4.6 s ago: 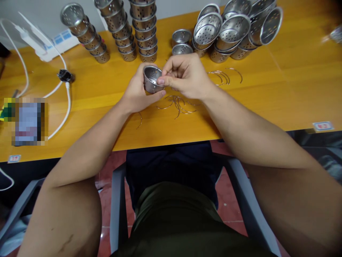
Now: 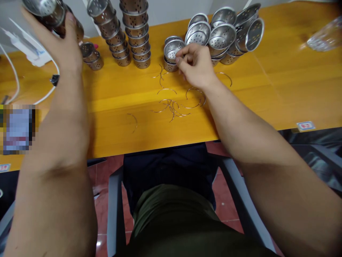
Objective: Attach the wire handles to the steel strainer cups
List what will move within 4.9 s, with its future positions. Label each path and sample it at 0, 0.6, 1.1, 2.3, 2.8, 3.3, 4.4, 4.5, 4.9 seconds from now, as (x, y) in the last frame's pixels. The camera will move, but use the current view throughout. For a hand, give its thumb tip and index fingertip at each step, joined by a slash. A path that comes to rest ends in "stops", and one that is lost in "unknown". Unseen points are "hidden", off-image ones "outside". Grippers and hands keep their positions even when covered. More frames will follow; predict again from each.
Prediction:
perforated steel strainer cup: (47, 10) (143, 81) (146, 85) (126, 65) (114, 55) (132, 65) (133, 64) (134, 65) (139, 68)
perforated steel strainer cup: (76, 30) (156, 69) (158, 77) (171, 62) (171, 63) (170, 72) (151, 86) stops
perforated steel strainer cup: (62, 19) (148, 76) (150, 81) (119, 73) (123, 82) hidden hidden hidden hidden
left hand: (168, 75)/(144, 53) (159, 95)/(159, 58) (154, 101)/(153, 66) (130, 76)/(120, 64) (156, 137)/(161, 92) (148, 80)/(134, 40) (143, 79)/(130, 51) (144, 81)/(132, 52) (148, 86)/(133, 57)
right hand: (166, 57)/(175, 58) (147, 99)/(142, 52) (147, 101)/(147, 70) (160, 77)/(164, 37) (161, 79)/(161, 48) (163, 86)/(165, 64) (174, 91)/(171, 92) (177, 92)/(173, 95) (178, 101)/(176, 96)

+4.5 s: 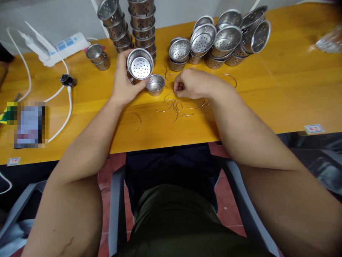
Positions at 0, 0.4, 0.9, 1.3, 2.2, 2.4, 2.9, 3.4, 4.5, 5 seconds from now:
perforated steel strainer cup: (140, 65) (145, 68) (144, 68) (143, 70) (147, 70) (153, 76) (156, 78) (159, 79) (153, 75) (145, 69)
curved wire handle: hidden hidden hidden (174, 105) (172, 66) (163, 67) (158, 70) (158, 77) (154, 77) (147, 71)
left hand: (149, 81)/(139, 53) (153, 86)/(139, 57) (150, 83)/(136, 55) (156, 88)/(142, 61) (151, 94)/(144, 60) (159, 98)/(152, 67) (165, 98)/(155, 69) (170, 92)/(160, 70) (164, 88)/(154, 64) (158, 80)/(149, 56)
right hand: (182, 93)/(177, 95) (182, 101)/(180, 96) (181, 98)/(177, 96) (181, 102)/(177, 103) (155, 69)/(163, 64) (158, 65)/(159, 70) (151, 74)/(156, 69) (158, 73)/(159, 74) (147, 83)/(163, 77) (149, 82)/(154, 69)

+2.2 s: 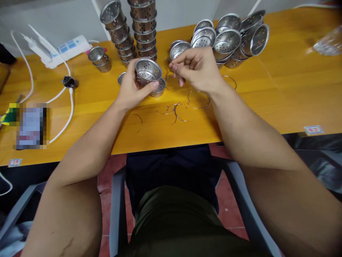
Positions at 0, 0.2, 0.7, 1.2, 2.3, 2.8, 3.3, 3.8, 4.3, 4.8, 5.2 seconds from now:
perforated steel strainer cup: (148, 73) (154, 78) (158, 80) (160, 81) (154, 78) (146, 72) (149, 74) (182, 73) (182, 67) (182, 64) (182, 64)
perforated steel strainer cup: (159, 89) (159, 89) (159, 89) (159, 89) (159, 89) (159, 89) (159, 89) (159, 89) (159, 89) (154, 87) (153, 82)
curved wire handle: (172, 68) (164, 69) (159, 72) (158, 79) (155, 79) (148, 74) (149, 77) hidden hidden hidden hidden
curved wire handle: hidden hidden hidden hidden hidden hidden hidden hidden hidden (172, 108) (173, 89)
left hand: (152, 96)/(145, 62) (159, 99)/(153, 69) (165, 99)/(156, 71) (170, 94)/(160, 72) (164, 90)/(155, 66) (159, 82)/(150, 59) (162, 86)/(154, 61) (156, 89)/(146, 59) (160, 96)/(150, 67) (156, 98)/(153, 74) (158, 96)/(151, 68)
right hand: (156, 71)/(163, 67) (159, 68)/(160, 72) (152, 76)/(156, 71) (159, 75)/(160, 76) (148, 85)/(164, 79) (150, 84)/(155, 71) (150, 94)/(151, 81) (190, 80)/(192, 75) (190, 77)/(186, 70) (171, 114)/(172, 108) (172, 102)/(170, 91)

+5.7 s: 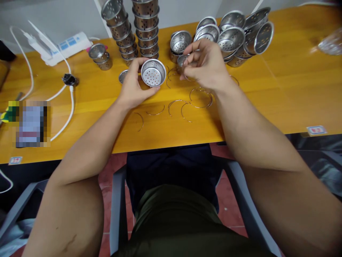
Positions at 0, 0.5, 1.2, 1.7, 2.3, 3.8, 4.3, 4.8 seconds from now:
perforated steel strainer cup: (153, 74) (153, 74) (163, 85) (166, 86) (159, 80) (160, 77) (161, 78) (155, 76)
curved wire handle: (184, 63) (173, 70) (160, 81) (164, 84) (157, 86) (157, 83) (157, 83) (154, 80)
left hand: (159, 91)/(148, 63) (161, 87)/(152, 67) (168, 104)/(159, 79) (172, 109)/(165, 78) (167, 106)/(160, 67) (161, 102)/(157, 65) (159, 102)/(157, 65) (162, 93)/(154, 64)
right hand: (177, 76)/(185, 55) (168, 70)/(175, 68) (156, 80)/(163, 78) (154, 80)/(158, 75) (160, 100)/(166, 87) (162, 91)/(169, 83) (162, 93)/(169, 84) (163, 80)/(162, 79)

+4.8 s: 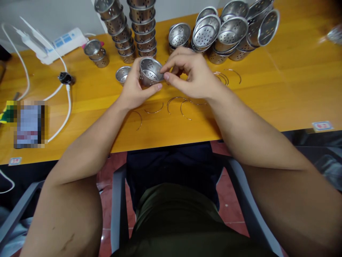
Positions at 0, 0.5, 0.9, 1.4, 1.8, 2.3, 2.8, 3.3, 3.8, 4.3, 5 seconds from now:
perforated steel strainer cup: (151, 72) (150, 72) (150, 72) (150, 74) (151, 72) (152, 73) (153, 75) (156, 80) (159, 84) stops
curved wire handle: (151, 76) (151, 77) (151, 77) (151, 78) (152, 70) (152, 79) (153, 81) (154, 85) (157, 87) stops
left hand: (160, 90)/(152, 59) (157, 96)/(152, 62) (157, 94)/(151, 63) (155, 97)/(151, 63) (156, 98)/(151, 60) (156, 98)/(149, 59) (161, 91)/(152, 60) (162, 97)/(158, 69) (164, 108)/(163, 75) stops
right hand: (161, 77)/(159, 76) (157, 86)/(159, 75) (155, 85)/(158, 75) (156, 85)/(159, 79) (157, 86)/(161, 73) (157, 88)/(162, 82) (159, 88)/(161, 85) (161, 99)/(163, 86) (157, 83)/(157, 82) (156, 86)/(154, 84) (156, 85)/(152, 82)

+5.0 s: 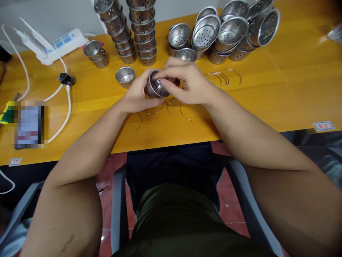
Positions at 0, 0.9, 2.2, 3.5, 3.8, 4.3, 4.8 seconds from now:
perforated steel strainer cup: (157, 84) (159, 86) (188, 50) stops
perforated steel strainer cup: (126, 76) (126, 76) (126, 76) (146, 75) (145, 70) (149, 73) (152, 72)
curved wire handle: (170, 101) (170, 101) (170, 101) hidden (179, 75) (179, 58) (174, 56)
left hand: (163, 107)/(162, 75) (162, 110)/(164, 78) (154, 84)/(147, 61) (150, 90)/(142, 56) (153, 88)/(141, 48) (154, 92)/(146, 54) (158, 91)/(148, 58)
right hand: (156, 85)/(153, 82) (159, 93)/(163, 93) (190, 64)/(194, 60) unknown

